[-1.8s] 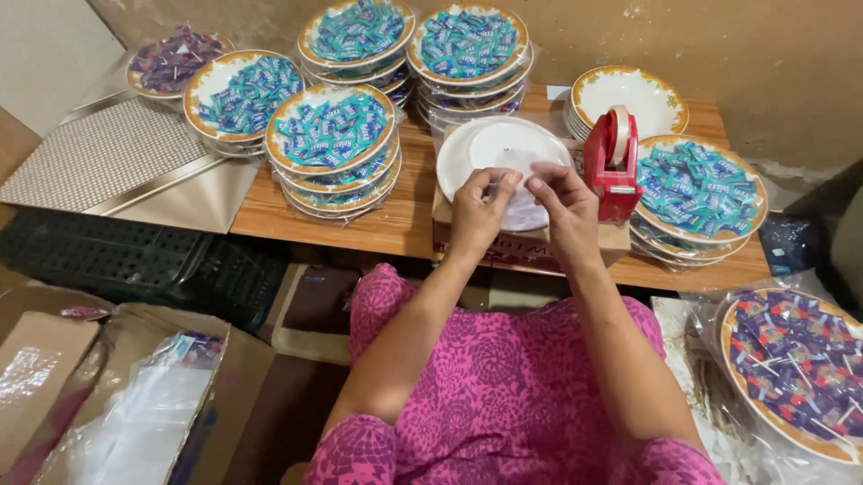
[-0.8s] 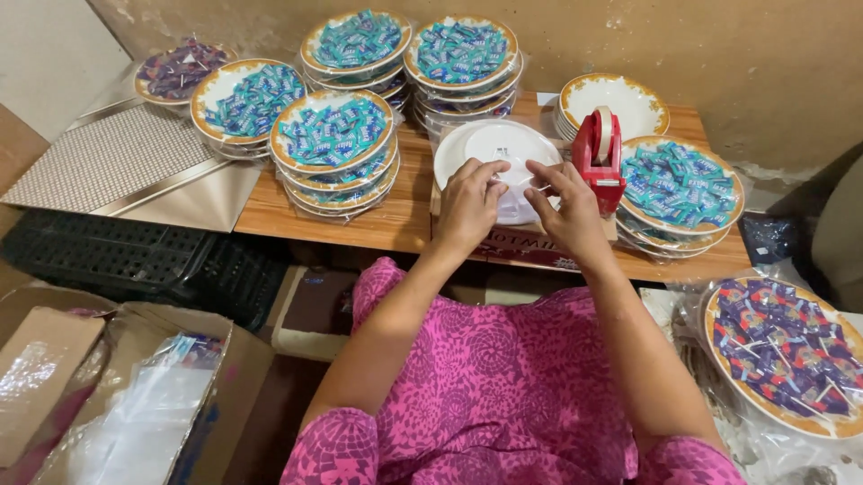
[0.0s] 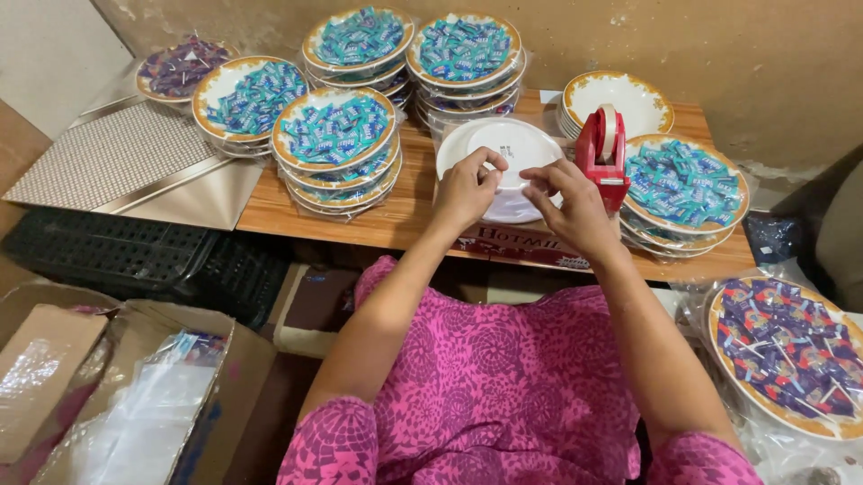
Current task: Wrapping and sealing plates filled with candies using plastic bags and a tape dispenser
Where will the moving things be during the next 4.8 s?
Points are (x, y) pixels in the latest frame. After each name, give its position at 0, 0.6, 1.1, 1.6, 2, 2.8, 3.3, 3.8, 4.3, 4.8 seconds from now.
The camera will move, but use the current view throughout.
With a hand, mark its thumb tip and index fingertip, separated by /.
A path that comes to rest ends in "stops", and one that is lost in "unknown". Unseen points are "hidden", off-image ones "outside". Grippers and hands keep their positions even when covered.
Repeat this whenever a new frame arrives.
left hand: (496, 177)/(504, 170) (502, 192)/(502, 192) (501, 189)/(503, 180) (498, 216)/(499, 207) (498, 193)/(503, 191) (501, 193)/(497, 192) (497, 183)/(499, 174) (498, 183)/(500, 177) (510, 179)/(500, 178) (508, 179)/(499, 173)
right hand: (525, 191)/(523, 176) (526, 196)/(526, 191) (519, 206)/(521, 183) (524, 204)/(527, 201) (522, 203)/(524, 191) (520, 202)/(526, 188) (531, 183)/(536, 177) (519, 188)/(514, 183) (536, 179)/(530, 172) (581, 195)/(634, 154)

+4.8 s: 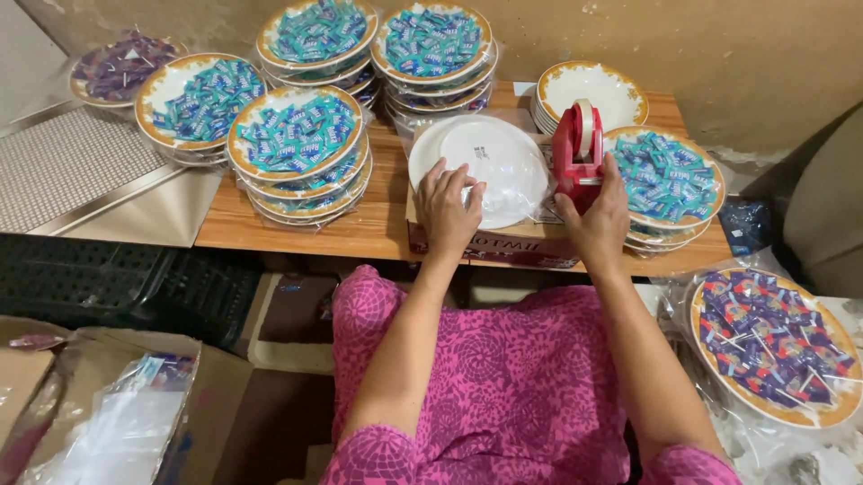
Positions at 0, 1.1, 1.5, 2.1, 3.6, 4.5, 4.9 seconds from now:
right hand: (558, 199)/(610, 155) (595, 169)/(601, 167) (590, 168)/(594, 172) (601, 175)/(604, 182) (586, 191)/(583, 192) (505, 180)/(517, 173) (509, 172)/(519, 164)

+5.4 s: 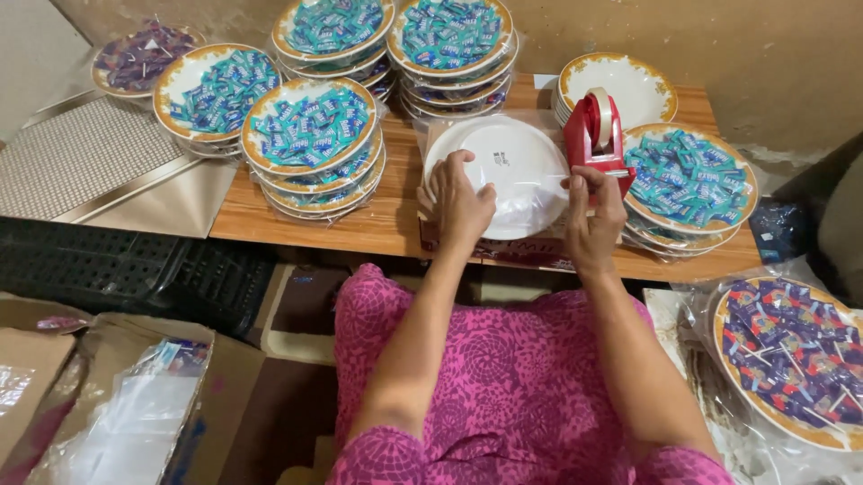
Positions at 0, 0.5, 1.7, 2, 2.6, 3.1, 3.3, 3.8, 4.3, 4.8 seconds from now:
white plate in clear plastic bag: (496, 176) (487, 185) (494, 180) (492, 178) (491, 159) stops
left hand: (490, 190)/(471, 158) (453, 172)/(459, 136) (474, 173)/(473, 121) (484, 184)/(464, 146) (479, 178)/(504, 165) (494, 226)/(491, 228) (495, 219)/(490, 224) (495, 209)/(498, 207) (488, 213)/(482, 213) (488, 199)/(476, 203)
right hand: (578, 177)/(574, 168) (607, 177)/(599, 172) (611, 178)/(604, 175) (608, 178)/(602, 176) (539, 219)/(523, 213) (520, 229)/(521, 228) (513, 222)/(513, 219) (516, 213)/(510, 208) (509, 218)/(511, 212) (512, 205)/(525, 208)

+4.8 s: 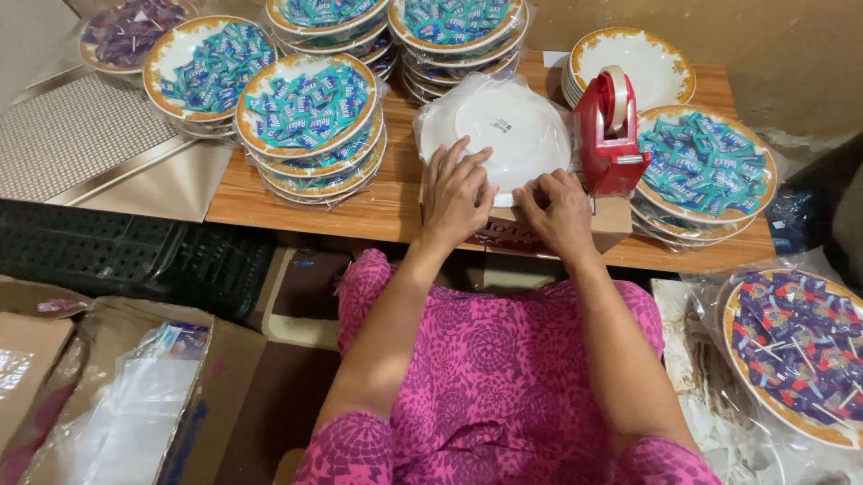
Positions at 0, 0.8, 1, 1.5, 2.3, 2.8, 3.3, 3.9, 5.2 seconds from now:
left hand: (495, 187)/(482, 191) (503, 190)/(503, 166) stops
right hand: (519, 194)/(533, 197) (528, 194)/(538, 196) (596, 164)/(600, 170) (636, 150)/(637, 149) (637, 163)/(641, 168) (628, 169)/(631, 177) (635, 169)/(636, 180) (632, 169)/(633, 178) (516, 196)/(516, 191)

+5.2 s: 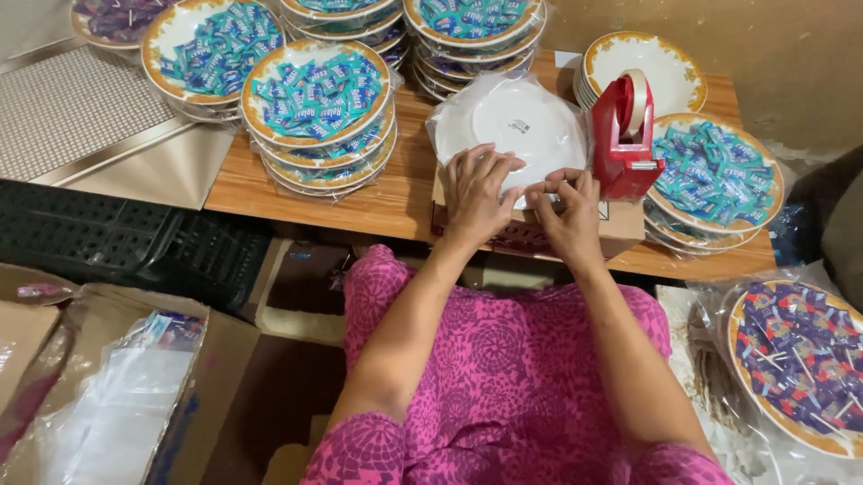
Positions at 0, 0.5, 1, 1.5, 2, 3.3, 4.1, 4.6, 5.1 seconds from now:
white plate in clear plastic bag: (511, 141) (509, 140) (512, 143) (514, 147) (519, 179) (517, 147) stops
left hand: (522, 193)/(523, 166) (523, 191)/(523, 166) (523, 194)/(524, 168) (515, 166)/(488, 125) (479, 182)/(479, 131) (491, 207)/(529, 190) (518, 207)/(516, 198) (515, 216)/(517, 212) (515, 194)/(502, 200)
right hand: (533, 196)/(533, 191) (533, 195)/(546, 179) (538, 185)/(559, 177) (584, 182)/(589, 175) (624, 179)/(631, 176) (557, 232)/(538, 214) (541, 211)/(546, 204) (539, 221)/(537, 203) (536, 203)/(546, 200)

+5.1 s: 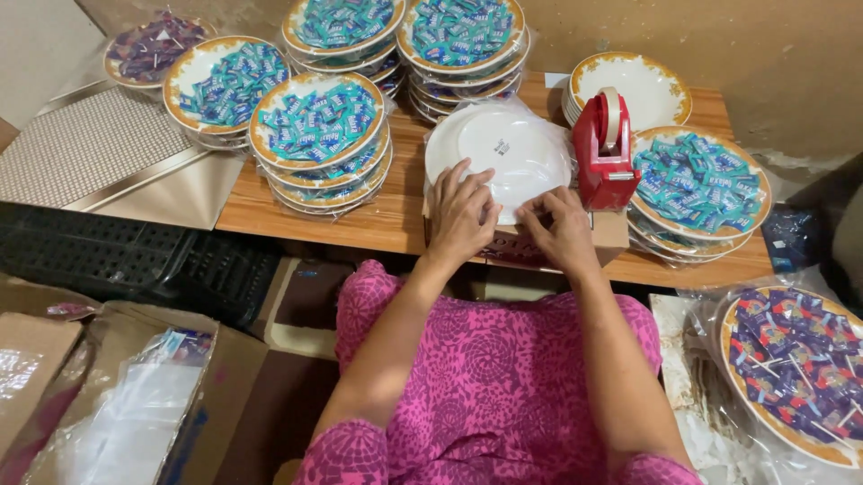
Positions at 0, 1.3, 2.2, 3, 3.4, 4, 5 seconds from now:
left hand: (499, 206)/(486, 212) (511, 206)/(508, 182) stops
right hand: (520, 215)/(530, 211) (630, 165)/(638, 168) (628, 163)/(632, 174) (629, 181)/(628, 190) (623, 186)/(626, 193) (622, 183)/(623, 189) (526, 213)/(526, 205)

